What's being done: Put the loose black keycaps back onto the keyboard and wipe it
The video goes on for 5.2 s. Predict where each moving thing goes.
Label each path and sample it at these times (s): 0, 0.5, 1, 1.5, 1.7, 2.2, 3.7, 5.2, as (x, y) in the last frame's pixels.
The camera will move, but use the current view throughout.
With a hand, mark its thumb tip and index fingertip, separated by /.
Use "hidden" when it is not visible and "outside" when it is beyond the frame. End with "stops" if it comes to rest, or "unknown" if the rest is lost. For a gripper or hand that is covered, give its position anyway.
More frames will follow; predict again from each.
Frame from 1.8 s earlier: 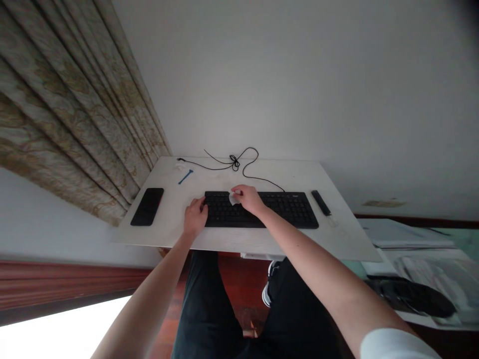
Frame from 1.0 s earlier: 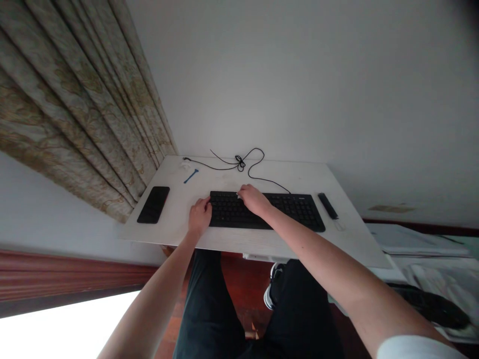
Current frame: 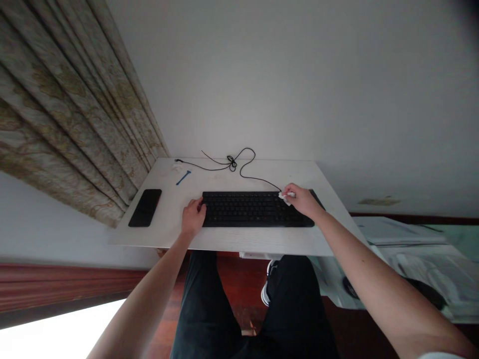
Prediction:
small white cleaning wipe: (285, 196) (263, 200) (262, 203) (271, 199) (263, 201) (213, 199) (307, 212) (293, 205)
right hand: (285, 197)/(283, 196) (260, 198)/(260, 197) (262, 203)/(255, 193) (274, 199)/(268, 200) (265, 199)/(261, 202) (214, 200)/(213, 204) (313, 214)/(305, 215) (296, 205)/(292, 207)

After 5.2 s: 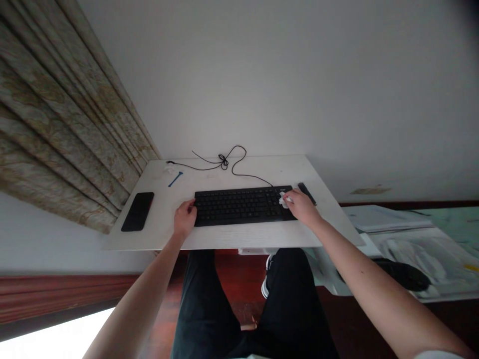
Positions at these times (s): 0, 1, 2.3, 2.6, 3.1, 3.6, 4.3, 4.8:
small white cleaning wipe: (284, 199) (278, 195) (282, 200) (286, 204) (295, 202) (285, 196) (285, 210) (274, 193)
right hand: (286, 199)/(283, 201) (281, 196)/(277, 197) (286, 197)/(282, 201) (288, 209)/(288, 211) (293, 201)/(286, 203) (288, 197)/(282, 199) (288, 210)/(284, 213) (278, 191)/(276, 194)

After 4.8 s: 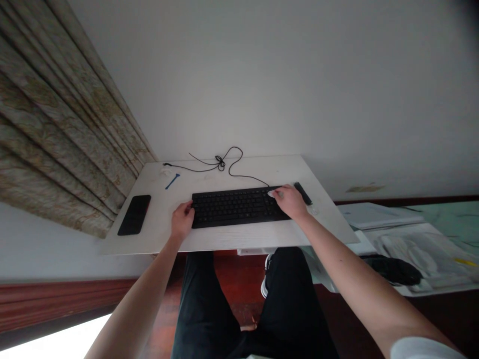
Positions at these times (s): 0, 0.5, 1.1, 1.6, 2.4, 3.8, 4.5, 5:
small white cleaning wipe: (271, 193) (284, 214) (279, 191) (291, 206) (290, 211) (203, 204) (213, 202) (267, 201)
right hand: (274, 192)/(273, 194) (286, 213)/(283, 219) (282, 191)/(279, 195) (293, 204)/(289, 207) (291, 210)/(288, 213) (206, 203)/(202, 207) (217, 205)/(214, 209) (270, 201)/(265, 204)

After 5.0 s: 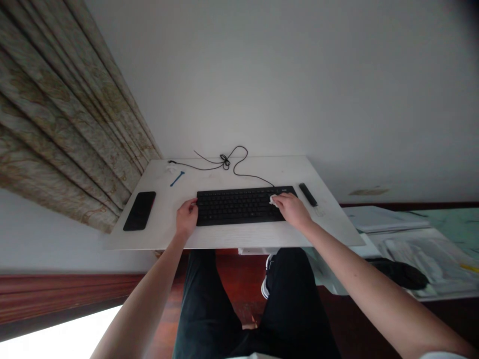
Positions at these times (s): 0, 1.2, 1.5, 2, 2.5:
small white cleaning wipe: (273, 200) (212, 206) (196, 207) (197, 210) (207, 206)
right hand: (276, 201)/(271, 204) (196, 208)/(189, 210) (198, 209)/(197, 210) (198, 216)/(195, 217) (211, 209)/(207, 209)

